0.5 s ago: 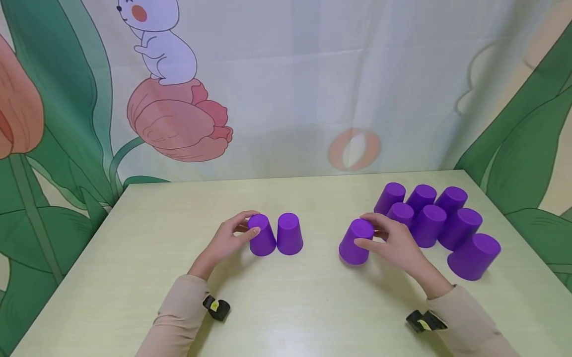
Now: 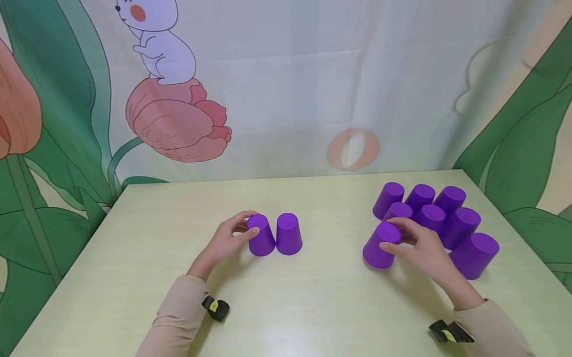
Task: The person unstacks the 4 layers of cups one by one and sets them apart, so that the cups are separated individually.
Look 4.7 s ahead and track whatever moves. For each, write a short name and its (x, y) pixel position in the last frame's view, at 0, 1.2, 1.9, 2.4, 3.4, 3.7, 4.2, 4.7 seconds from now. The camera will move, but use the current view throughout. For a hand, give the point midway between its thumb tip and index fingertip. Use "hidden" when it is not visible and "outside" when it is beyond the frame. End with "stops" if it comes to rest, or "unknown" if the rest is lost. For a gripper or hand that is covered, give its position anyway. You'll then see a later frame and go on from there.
purple plastic cup: (382, 245) (431, 250) (437, 247) stops
right hand: (375, 228) (423, 230) (424, 222) (387, 222) (319, 218) (304, 219) (288, 221) (287, 221)

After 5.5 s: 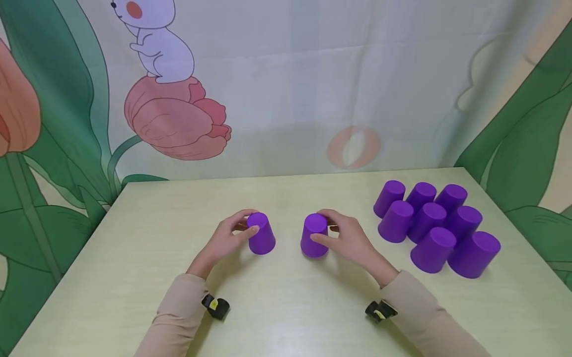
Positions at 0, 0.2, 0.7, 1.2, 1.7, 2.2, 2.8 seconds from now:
purple plastic cup: (315, 235) (325, 237) (361, 243) (383, 249) stops
purple plastic cup: (260, 233) (260, 233) (260, 233) (260, 233) (269, 230) (311, 214) (357, 203)
left hand: (261, 217) (261, 217) (262, 217) (262, 217) (271, 217) (310, 203) (356, 193)
right hand: (311, 222) (321, 223) (357, 229) (379, 234) stops

